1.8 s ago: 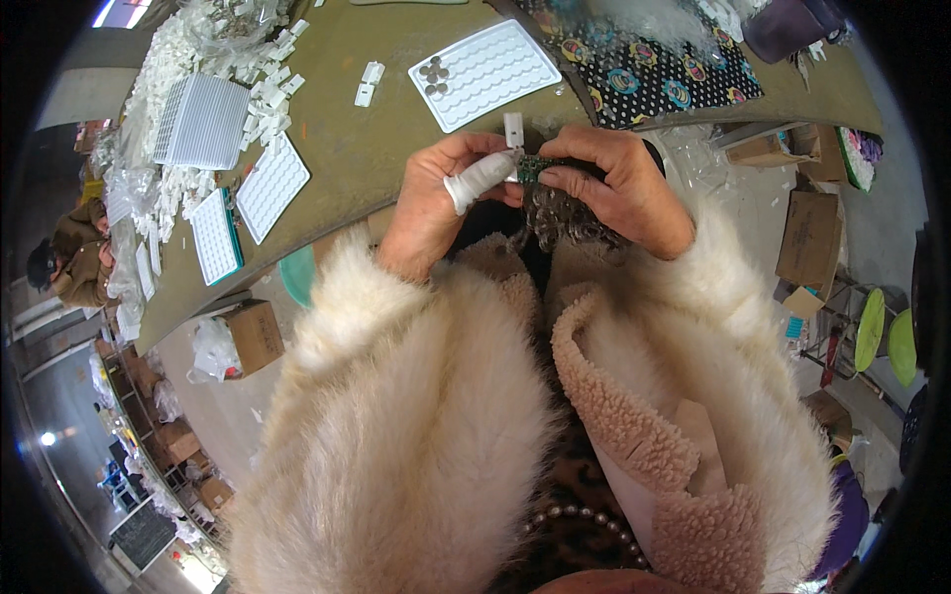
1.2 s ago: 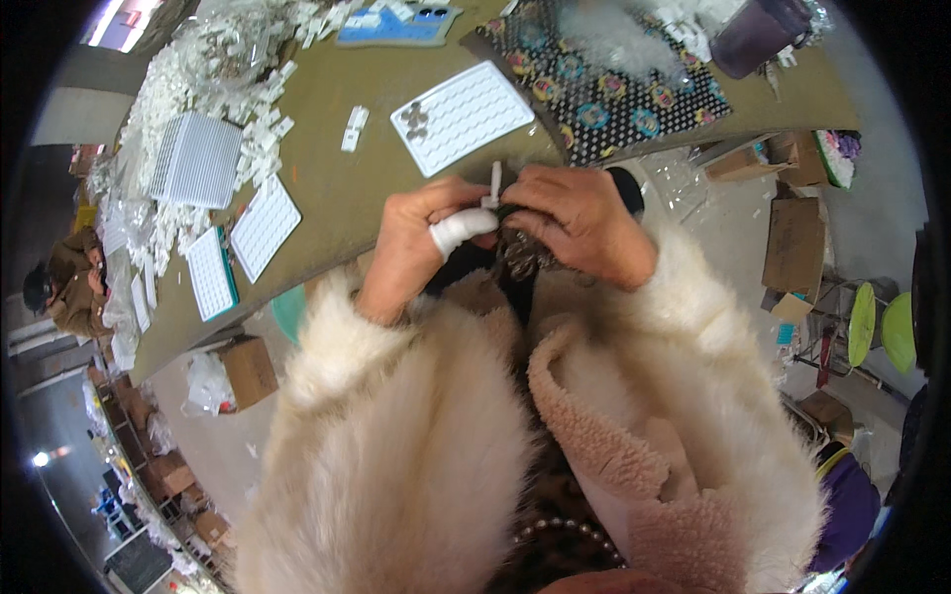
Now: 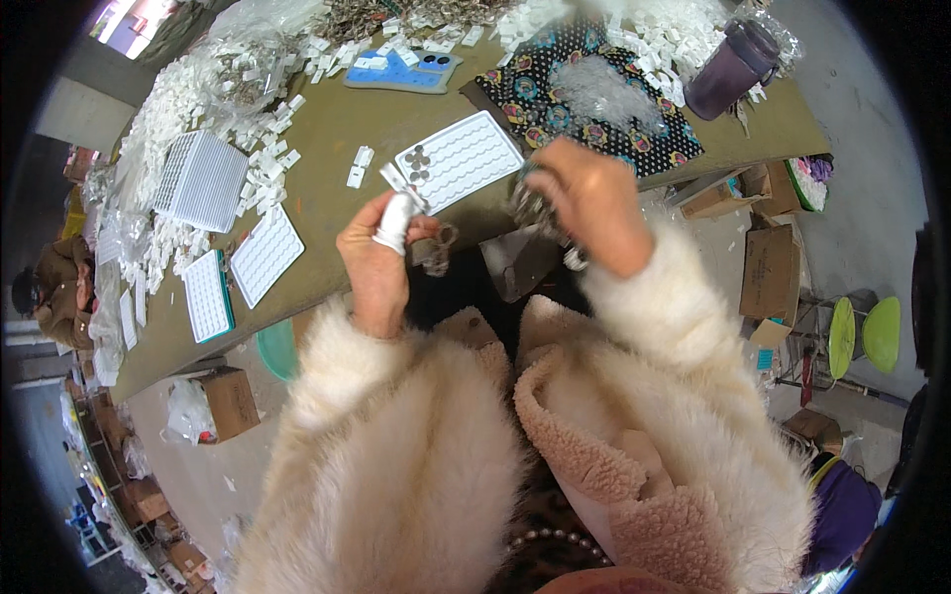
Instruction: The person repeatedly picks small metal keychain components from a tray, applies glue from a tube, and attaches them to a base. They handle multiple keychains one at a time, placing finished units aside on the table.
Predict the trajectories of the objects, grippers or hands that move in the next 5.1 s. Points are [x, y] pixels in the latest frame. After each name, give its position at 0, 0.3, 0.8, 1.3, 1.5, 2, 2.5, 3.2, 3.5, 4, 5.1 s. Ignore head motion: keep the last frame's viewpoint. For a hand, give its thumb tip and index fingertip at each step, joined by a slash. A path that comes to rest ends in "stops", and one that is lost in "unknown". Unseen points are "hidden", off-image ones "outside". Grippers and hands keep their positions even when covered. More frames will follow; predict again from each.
green circuit board strip with bundled LED wires: [535, 208] [550, 178] [573, 134] stops
white plastic battery case with LED string: [404, 189] [434, 186] [447, 192] [450, 195] [451, 197] [462, 205] [460, 222] [386, 195] [389, 199] [399, 190] [405, 194]
left hand: [407, 197]/[417, 191] [430, 196]/[445, 187] [443, 200]/[461, 190] [448, 199]/[466, 190] [457, 204]/[468, 191] [446, 206]/[474, 204] [464, 242]/[473, 240] [392, 215]/[408, 208] [399, 217]/[408, 206] [408, 217]/[423, 215] [408, 210]/[425, 204]
right hand: [535, 182]/[539, 172] [536, 121]/[533, 99] [486, 210]/[489, 210] [490, 214]/[489, 211] [495, 211]/[497, 211] [476, 215]/[485, 196] [477, 249]/[468, 237] [433, 172]/[435, 166] [428, 172]/[422, 168] [420, 197]/[416, 187] [438, 161]/[439, 154]

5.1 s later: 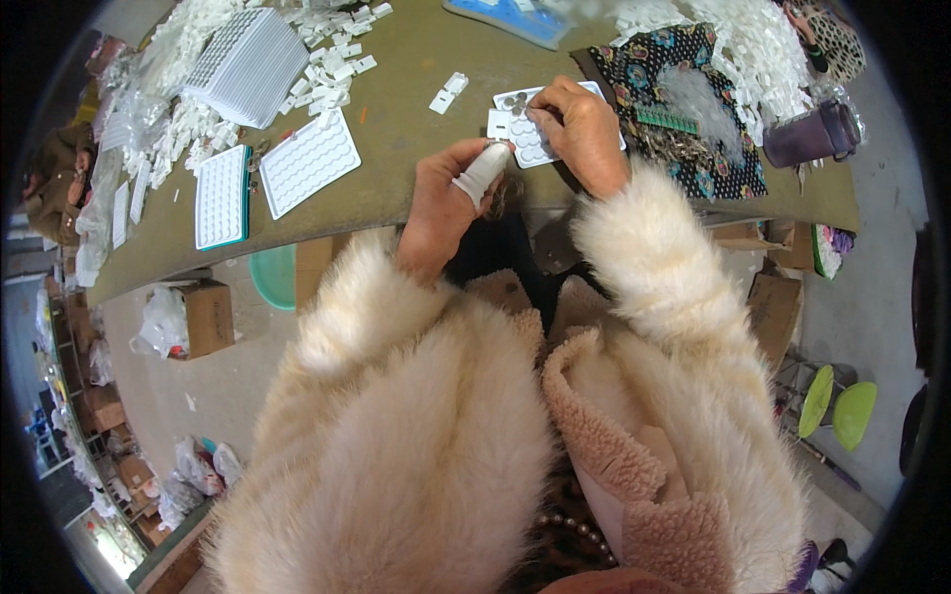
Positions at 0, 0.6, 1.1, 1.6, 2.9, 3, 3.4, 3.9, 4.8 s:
white plastic battery case with LED string: [499, 135] [516, 142] [568, 157] [569, 202] [586, 246] [589, 250] [565, 245] [575, 252] [570, 218]
left hand: [500, 154]/[515, 152] [518, 169]/[530, 160] [551, 182]/[563, 184] [551, 189]/[562, 205] [576, 237]/[586, 254] [581, 240]/[589, 258] [556, 238]/[569, 251] [563, 239]/[574, 252] [559, 211]/[572, 224]
right hand: [532, 114]/[536, 107] [532, 155]/[532, 145] [566, 160]/[558, 151] [561, 219]/[568, 180] [611, 217]/[628, 191] [605, 203]/[615, 182] [677, 156]/[683, 155] [702, 138]/[706, 134] [720, 139]/[720, 134]

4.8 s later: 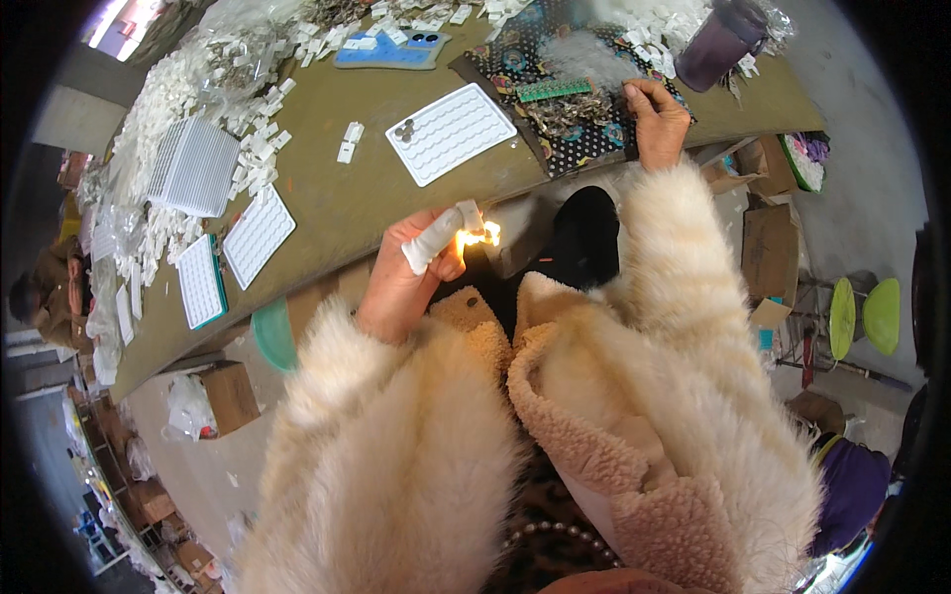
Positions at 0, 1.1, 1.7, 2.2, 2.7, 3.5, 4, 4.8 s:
green circuit board strip with bundled LED wires: [562, 105] [562, 105] [562, 105] [540, 104] [546, 127] [501, 185] [496, 195] [474, 244]
white plastic battery case with LED string: [468, 217] [467, 185] [468, 195] [324, 170] [322, 135] hidden hidden hidden
white hinged plastic battery case: [349, 143] [349, 143] [349, 143] [349, 143] [368, 138] [397, 132] [468, 144] [453, 175]
left hand: [451, 214]/[476, 221] [447, 183]/[479, 191] [448, 183]/[476, 203] [301, 169]/[344, 154] [300, 137]/[320, 111] [384, 153]/[380, 143] [448, 159]/[445, 133] [454, 194]/[458, 179]
right hand: [625, 86]/[623, 81] [480, 178]/[476, 175] [476, 188]/[474, 180] [556, 102]/[534, 73] [553, 109]/[549, 80] [503, 174]/[488, 144] [492, 187]/[480, 154] [477, 240]/[460, 217]

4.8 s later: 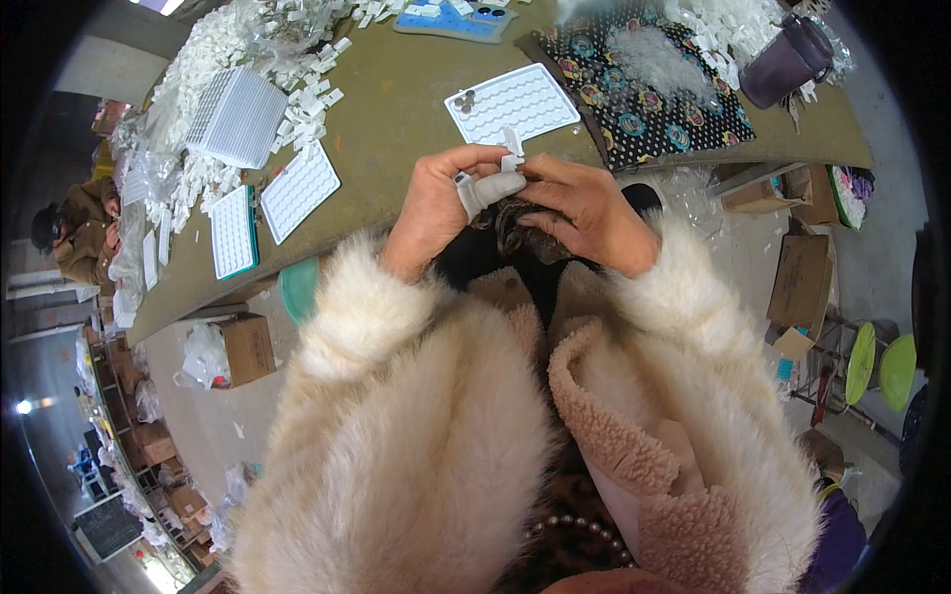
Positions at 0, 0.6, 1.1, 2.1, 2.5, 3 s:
green circuit board strip with bundled LED wires: [526, 226] [562, 209] [569, 221] [571, 184] [575, 181] [585, 176]
white hinged plastic battery case: [511, 153] [519, 162] [523, 168] [496, 143] [544, 176] [550, 196]
left hand: [512, 171]/[517, 158] [514, 177]/[525, 187] [522, 188]/[528, 194] [499, 149]/[521, 152] [546, 199]/[546, 177] [555, 213]/[553, 184]
right hand: [529, 222]/[515, 196] [553, 188]/[554, 162] [556, 201]/[555, 175] [561, 163]/[568, 138] [557, 164]/[560, 138] [582, 149]/[569, 122]

